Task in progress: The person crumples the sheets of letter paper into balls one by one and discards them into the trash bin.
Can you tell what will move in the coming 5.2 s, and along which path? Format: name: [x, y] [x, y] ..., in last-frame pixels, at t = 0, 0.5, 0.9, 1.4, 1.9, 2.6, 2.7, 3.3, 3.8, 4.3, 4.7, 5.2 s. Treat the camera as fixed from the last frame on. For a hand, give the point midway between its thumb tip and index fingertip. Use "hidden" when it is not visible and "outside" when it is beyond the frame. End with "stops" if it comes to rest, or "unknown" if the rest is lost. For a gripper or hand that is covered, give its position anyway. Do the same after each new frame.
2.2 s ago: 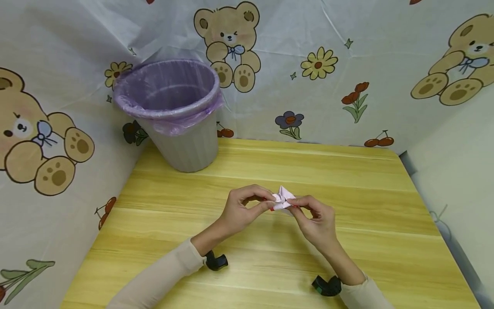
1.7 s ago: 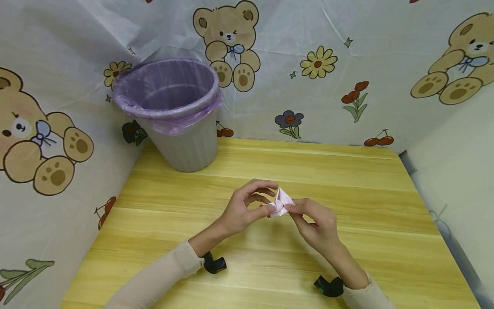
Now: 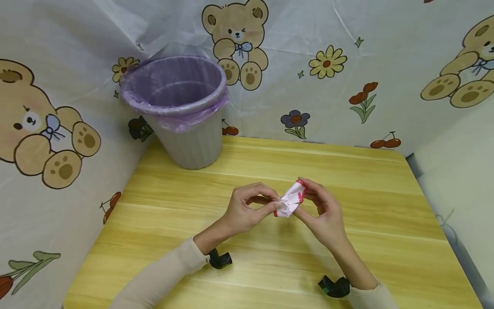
pink and red letter paper: [290, 200] [289, 197] [287, 199] [287, 200] [289, 202] [287, 201] [286, 201] [271, 204] [273, 208] [282, 205] [280, 205] [276, 202]
left hand: [282, 205] [281, 201] [279, 200] [281, 202] [283, 203] [284, 203] [285, 204] [272, 197] [271, 199] [279, 208] [282, 211] [275, 208]
right hand: [300, 194] [302, 196] [292, 200] [289, 205] [293, 209] [292, 209] [292, 209] [280, 213] [283, 215] [289, 216] [290, 215] [288, 208]

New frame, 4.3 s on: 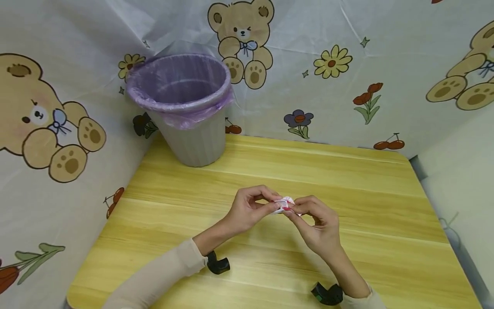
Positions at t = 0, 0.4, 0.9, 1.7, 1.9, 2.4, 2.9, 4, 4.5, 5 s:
pink and red letter paper: [285, 204] [283, 204] [279, 201] [284, 213] [284, 218] [284, 219] [279, 220] [286, 205] [288, 209] [289, 209]
left hand: [282, 207] [284, 210] [278, 207] [279, 213] [278, 217] [280, 222] [277, 223] [283, 206] [287, 210] [286, 209]
right hand: [291, 215] [293, 214] [291, 207] [293, 217] [292, 222] [291, 224] [286, 225] [294, 210] [298, 215] [300, 217]

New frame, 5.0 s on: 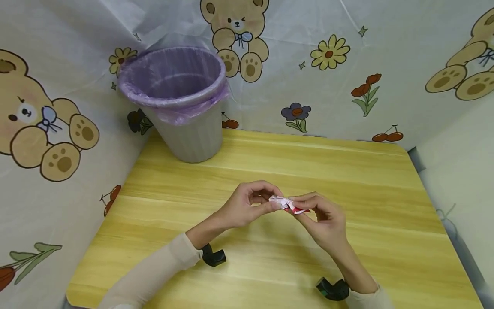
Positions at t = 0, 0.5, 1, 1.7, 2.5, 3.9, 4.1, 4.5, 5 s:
pink and red letter paper: [286, 204] [290, 214] [290, 216] [282, 220] [286, 216] [279, 211] [277, 211] [275, 209] [271, 206]
left hand: [283, 204] [286, 210] [287, 210] [278, 218] [281, 216] [282, 214] [281, 213] [278, 211] [275, 208]
right hand: [297, 212] [302, 214] [302, 214] [291, 224] [291, 224] [286, 218] [285, 219] [283, 217] [283, 213]

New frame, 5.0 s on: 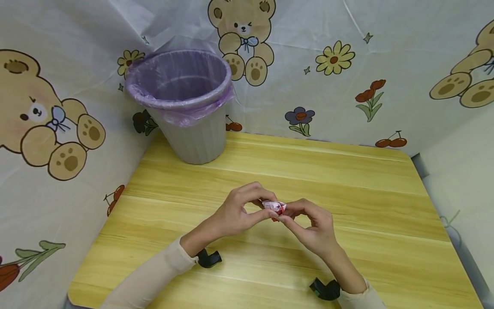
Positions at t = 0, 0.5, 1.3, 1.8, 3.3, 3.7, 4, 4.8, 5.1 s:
pink and red letter paper: [275, 209] [264, 205] [245, 201] [233, 197] [216, 181] [212, 177] [208, 175] [204, 173] [201, 171]
left hand: [279, 211] [269, 207] [251, 202] [239, 197] [221, 181] [217, 178] [213, 175] [208, 173] [206, 172]
right hand: [286, 217] [286, 209] [282, 201] [280, 198] [268, 173] [265, 166] [266, 162] [259, 152] [254, 151]

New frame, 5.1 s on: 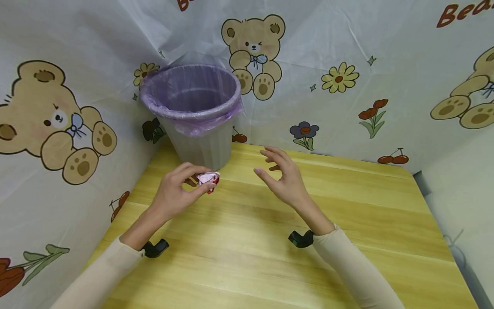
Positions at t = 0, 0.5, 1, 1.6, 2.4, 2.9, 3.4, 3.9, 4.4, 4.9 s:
pink and red letter paper: [208, 179] [204, 174] [198, 173] [192, 163] [185, 155] [180, 148] [178, 127] [183, 116] [184, 104] [170, 83]
left hand: [213, 180] [208, 175] [202, 173] [196, 165] [187, 155] [183, 147] [182, 125] [186, 114] [188, 102] [175, 79]
right hand: [261, 161] [255, 151] [249, 146] [246, 135] [238, 106] [236, 95] [232, 94] stops

